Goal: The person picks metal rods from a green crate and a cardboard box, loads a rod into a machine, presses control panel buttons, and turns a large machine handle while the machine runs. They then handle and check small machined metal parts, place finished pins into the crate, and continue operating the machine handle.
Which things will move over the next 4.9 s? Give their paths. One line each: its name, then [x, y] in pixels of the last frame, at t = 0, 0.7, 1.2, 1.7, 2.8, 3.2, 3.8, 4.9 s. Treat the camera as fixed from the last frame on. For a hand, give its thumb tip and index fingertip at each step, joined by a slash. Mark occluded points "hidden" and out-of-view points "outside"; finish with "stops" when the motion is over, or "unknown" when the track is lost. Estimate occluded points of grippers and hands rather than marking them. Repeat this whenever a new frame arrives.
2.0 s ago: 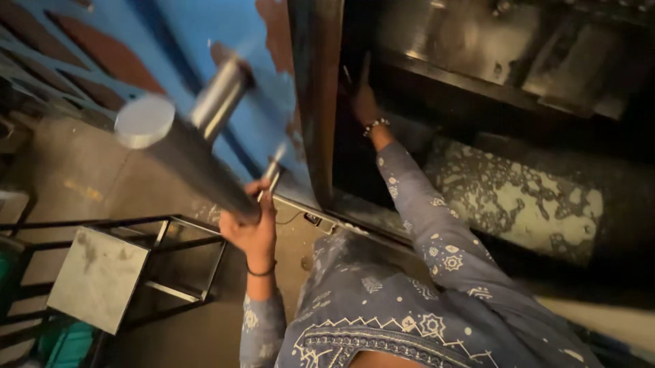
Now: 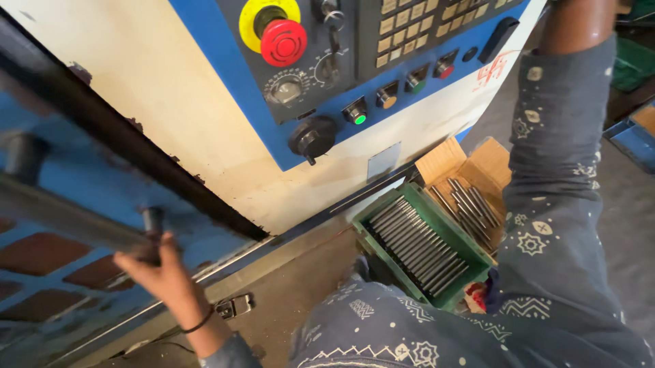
rusty blue sliding machine door: [72, 240] [91, 222] [179, 241] stops
machined steel rod: hidden hidden [373, 281] outside [447, 339] [453, 326] [432, 347] [441, 311]
small metal gauge piece: hidden hidden hidden hidden hidden hidden [401, 323] [416, 340]
left hand: [169, 238]/[132, 241] [200, 223]/[155, 224] [280, 300]/[260, 283] outside/[385, 362] [445, 315]/[455, 303] [426, 322]/[427, 309] [407, 320]/[404, 309] [409, 353]/[411, 337]

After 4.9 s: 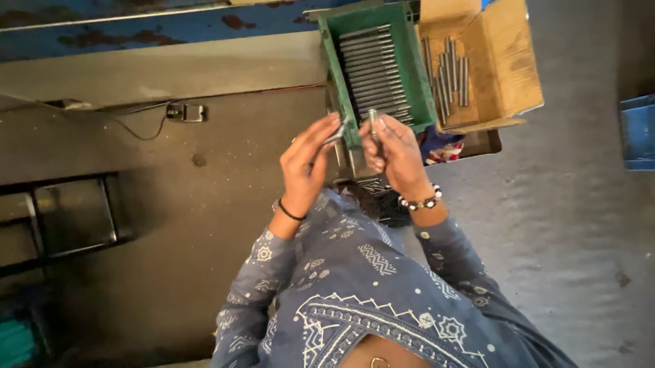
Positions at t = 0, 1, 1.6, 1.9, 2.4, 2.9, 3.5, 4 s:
machined steel rod: [375, 127] [395, 144] [357, 188] [434, 202] [383, 167] [258, 197] [129, 298] outside
small metal gauge piece: [337, 134] [328, 159] [353, 177] [318, 169] hidden hidden hidden hidden
left hand: [325, 146]/[332, 126] [320, 167]/[341, 142] [341, 180]/[361, 162] [326, 172]/[330, 162] [363, 164]/[368, 158] [229, 195]/[235, 187] [122, 310]/[121, 303] outside
right hand: [384, 125]/[371, 135] [394, 142]/[381, 153] [360, 178]/[350, 185] [452, 193]/[439, 190] [387, 160]/[385, 155] [239, 199]/[240, 198] [119, 297]/[132, 294] outside

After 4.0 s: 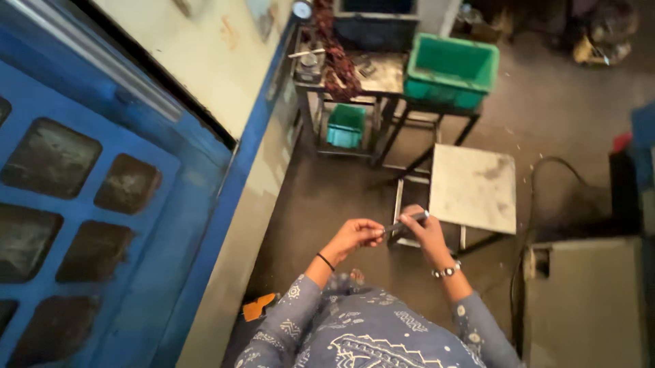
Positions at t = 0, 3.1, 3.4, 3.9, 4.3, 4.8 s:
blue sliding machine door with steel handle: [82, 215] [82, 215] [82, 215] [5, 239] outside outside
machined steel rod: [405, 223] hidden [182, 82] [150, 104] [147, 133] [158, 133]
left hand: [382, 230]/[386, 228] [240, 160]/[238, 158] [223, 182]/[221, 180] [184, 186]/[184, 188] [57, 79]/[47, 87] [20, 64]/[55, 89]
right hand: [401, 212]/[398, 216] outside [145, 67]/[127, 91] [127, 107]/[129, 137] [106, 131]/[91, 146] [78, 99]/[43, 122]

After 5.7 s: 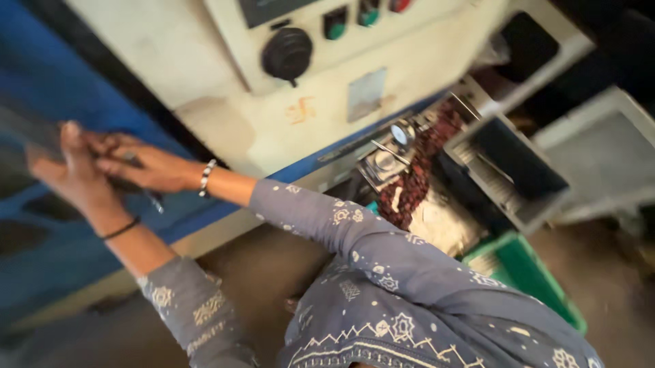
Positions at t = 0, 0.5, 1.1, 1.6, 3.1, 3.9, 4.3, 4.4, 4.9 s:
blue sliding machine door with steel handle: [56, 174] outside outside outside outside outside outside outside outside
machined steel rod: [145, 187] [155, 179] [160, 172] [159, 171] [145, 175] [139, 163] [142, 162] [140, 163] [124, 172]
left hand: [74, 118]/[73, 127] [124, 108]/[107, 106] [133, 112]/[113, 106] [130, 114]/[110, 103] [81, 110]/[67, 113] [80, 121]/[67, 136] [70, 121]/[60, 137] [67, 122]/[56, 139] [50, 134]/[39, 153]
right hand: [78, 167]/[66, 145] [113, 142]/[102, 143] [133, 138]/[113, 127] [133, 136]/[112, 127] [77, 154]/[53, 137] [97, 167]/[70, 148] [103, 171]/[82, 154] [102, 171]/[83, 157] [85, 178]/[71, 167]

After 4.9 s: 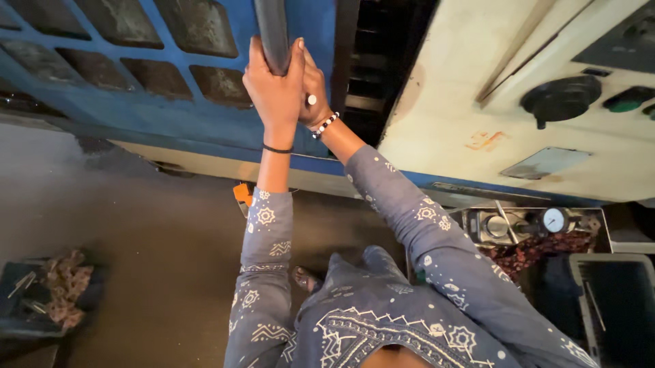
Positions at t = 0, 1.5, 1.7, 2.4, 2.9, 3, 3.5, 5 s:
blue sliding machine door with steel handle: [174, 51] [135, 35] [137, 43] [118, 3] outside outside outside [163, 16]
machined steel rod: [311, 100] [227, 104] [224, 96] [255, 97] [296, 103] [299, 104] [314, 116] [280, 101]
left hand: [301, 39]/[278, 48] [202, 56]/[185, 56] [197, 55]/[180, 56] [228, 53]/[210, 47] [284, 84]/[266, 55] [289, 88]/[274, 55] [302, 101]/[292, 54] [262, 81]/[257, 57]
right hand: [287, 87]/[276, 69] [203, 90]/[191, 66] [203, 94]/[186, 68] [232, 94]/[217, 72] [269, 88]/[254, 68] [274, 87]/[260, 68] [286, 91]/[288, 79] [259, 88]/[252, 63]

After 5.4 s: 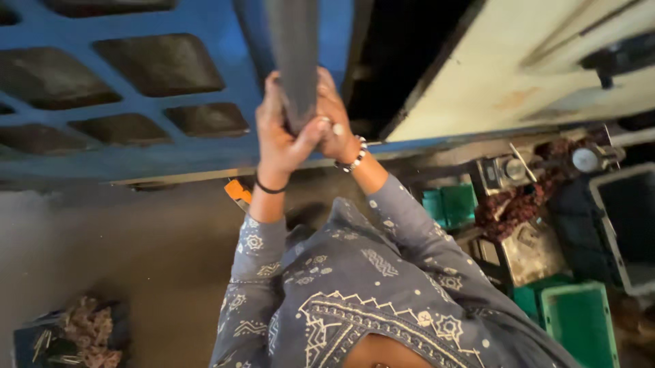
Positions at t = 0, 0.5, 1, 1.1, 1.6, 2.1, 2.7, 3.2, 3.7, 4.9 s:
blue sliding machine door with steel handle: [159, 77] [159, 69] [185, 17] [183, 17] [176, 20] [135, 22] [144, 30] [141, 40] [128, 39] [130, 48]
machined steel rod: [338, 130] [342, 131] [326, 131] [327, 130] [325, 130] [333, 128] [373, 118] [378, 103] [352, 106] [354, 111]
left hand: [324, 121]/[299, 77] [328, 123]/[300, 78] [310, 118]/[296, 86] [312, 117]/[298, 86] [305, 112]/[290, 84] [313, 114]/[292, 90] [372, 110]/[352, 76] [370, 94]/[341, 58] [344, 88]/[326, 68] [344, 94]/[322, 62]
right hand: [317, 121]/[289, 94] [306, 121]/[293, 107] [308, 127]/[282, 90] [309, 127]/[283, 90] [308, 121]/[279, 93] [317, 118]/[295, 107] [341, 106]/[321, 85] [359, 89]/[330, 80] [346, 83]/[301, 71] [344, 91]/[305, 90]

